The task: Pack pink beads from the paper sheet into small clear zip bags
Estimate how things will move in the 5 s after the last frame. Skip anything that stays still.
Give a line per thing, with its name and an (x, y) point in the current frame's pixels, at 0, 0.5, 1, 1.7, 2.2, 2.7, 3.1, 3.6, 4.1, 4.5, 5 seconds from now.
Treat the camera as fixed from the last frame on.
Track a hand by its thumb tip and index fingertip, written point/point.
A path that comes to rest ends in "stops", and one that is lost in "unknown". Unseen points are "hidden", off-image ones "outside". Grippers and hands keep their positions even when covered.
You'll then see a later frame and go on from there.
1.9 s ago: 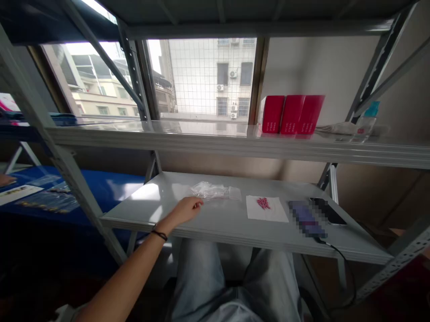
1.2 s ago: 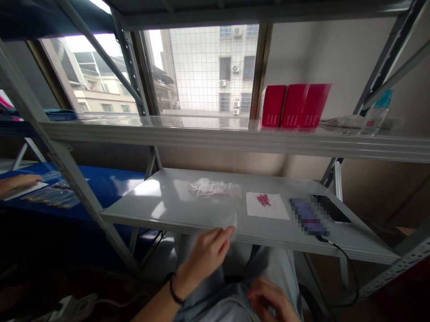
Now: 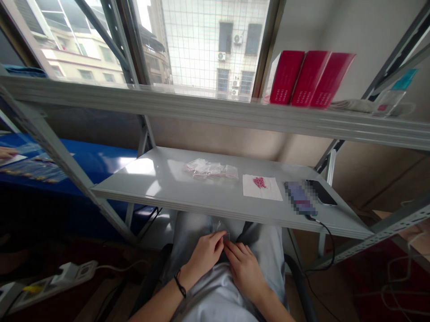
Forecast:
small clear zip bag: (221, 233) (223, 235) (226, 244) (222, 262) (231, 231) (246, 185) stops
left hand: (220, 240)/(229, 234) (224, 242)/(232, 236) (228, 242)/(231, 243) (229, 291)/(235, 247) (238, 242)/(240, 223) (253, 186)/(252, 179) (255, 188)/(253, 182) stops
right hand: (235, 262)/(221, 247) (235, 258)/(223, 246) (236, 258)/(222, 246) (239, 280)/(221, 276) (269, 210)/(259, 206) (264, 184)/(262, 186) (264, 184)/(261, 186) (257, 180)/(253, 181) (262, 185)/(257, 184) stops

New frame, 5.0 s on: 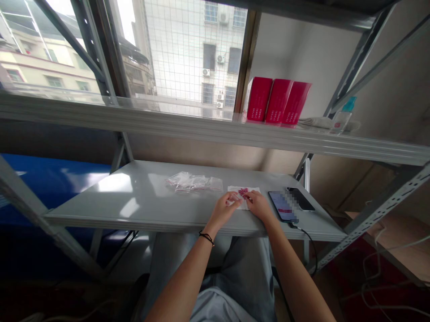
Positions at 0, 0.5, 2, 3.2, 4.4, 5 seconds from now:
small clear zip bag: (232, 201) (232, 201) (233, 201) (223, 227) (212, 271) (214, 276)
left hand: (241, 200)/(240, 197) (242, 200)/(240, 198) (242, 200)/(239, 199) (220, 213)/(233, 220) (210, 258)/(208, 269) (217, 265)/(215, 275)
right hand: (248, 199)/(242, 196) (247, 200)/(242, 200) (247, 197)/(243, 198) (234, 220)/(227, 223) (220, 263)/(223, 271) (215, 269)/(220, 278)

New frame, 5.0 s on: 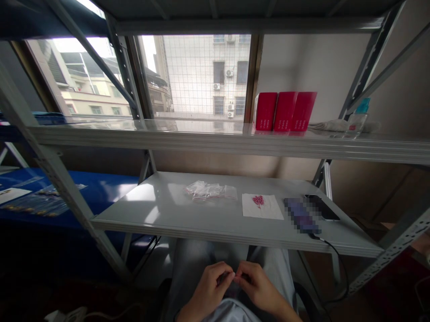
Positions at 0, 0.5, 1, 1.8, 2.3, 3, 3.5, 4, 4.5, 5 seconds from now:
small clear zip bag: (233, 284) (240, 288) (232, 217) stops
small clear zip bag: hidden hidden hidden (239, 227) (228, 266) (225, 280) (226, 284) (244, 216) (249, 206) (254, 206)
left hand: (235, 272)/(233, 283) (239, 269)/(239, 283) (232, 205)/(232, 211) (235, 233)/(245, 228) (222, 268)/(233, 260) (229, 305)/(232, 268) (234, 306)/(234, 270) (253, 218)/(251, 210) (256, 202)/(252, 199) (263, 206)/(257, 199)
right hand: (233, 276)/(239, 287) (242, 273)/(255, 282) (260, 256)/(267, 269) (259, 265)/(254, 268) (233, 282)/(222, 274) (224, 296)/(221, 292) (234, 299)/(225, 295) (265, 204)/(261, 201) (260, 206)/(259, 208) (263, 194)/(260, 194)

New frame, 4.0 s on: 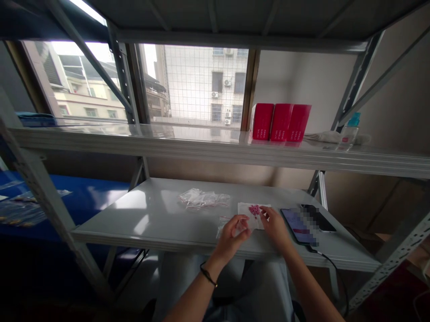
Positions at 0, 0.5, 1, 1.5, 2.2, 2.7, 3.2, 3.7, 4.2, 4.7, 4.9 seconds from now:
small clear zip bag: (240, 228) (245, 216) (250, 217) (245, 216) (247, 215) (247, 216) stops
left hand: (250, 231)/(248, 221) (253, 212)/(248, 209) (259, 216)/(254, 209) (254, 213)/(248, 207) (254, 213)/(250, 209) (254, 213)/(252, 209) (251, 212)/(251, 210) stops
right hand: (262, 214)/(258, 211) (257, 216)/(255, 218) (260, 204)/(256, 204) (263, 213)/(257, 211) (261, 209)/(258, 207) (258, 204)/(255, 202) (260, 213)/(256, 213) (260, 212)/(256, 214) (259, 213)/(256, 215) (260, 210)/(257, 212) (261, 203)/(259, 204)

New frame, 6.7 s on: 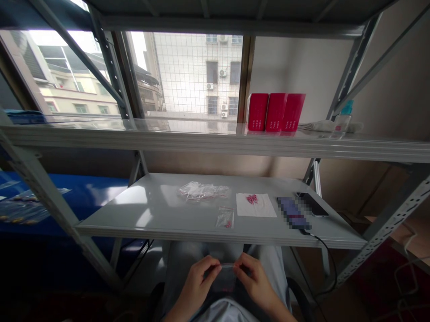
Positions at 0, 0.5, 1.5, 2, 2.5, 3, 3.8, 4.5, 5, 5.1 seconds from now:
small clear zip bag: (226, 276) (227, 280) (212, 218) stops
small clear zip bag: hidden hidden hidden hidden (192, 193) (213, 214) (221, 278) (223, 281) (219, 289) (220, 287)
left hand: (222, 265)/(222, 273) (226, 271)/(225, 280) (212, 206)/(207, 214) (209, 209)/(208, 213) (192, 200)/(196, 197) (207, 214)/(211, 211) (215, 280)/(226, 276) (223, 283)/(229, 268) (232, 320)/(233, 277) (232, 317)/(232, 280)
right hand: (235, 265)/(237, 276) (231, 271)/(235, 282) (224, 217)/(221, 219) (226, 225)/(222, 227) (227, 223)/(223, 226) (237, 231)/(227, 226) (229, 300)/(219, 296) (228, 299)/(219, 291) (240, 317)/(222, 309) (241, 312)/(224, 305)

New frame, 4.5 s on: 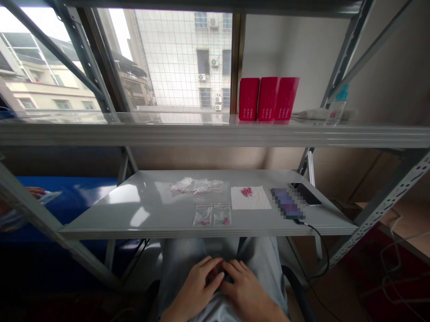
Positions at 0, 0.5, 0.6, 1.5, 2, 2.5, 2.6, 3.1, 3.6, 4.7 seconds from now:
small clear zip bag: (219, 275) (215, 283) (215, 282) (238, 198) stops
left hand: (219, 277)/(225, 261) (228, 313)/(229, 271) (227, 311)/(228, 273) (244, 193)/(239, 189) (245, 192)/(242, 189) stops
right hand: (224, 292)/(216, 284) (236, 308)/(218, 302) (237, 304)/(219, 299) (251, 193)/(247, 195) stops

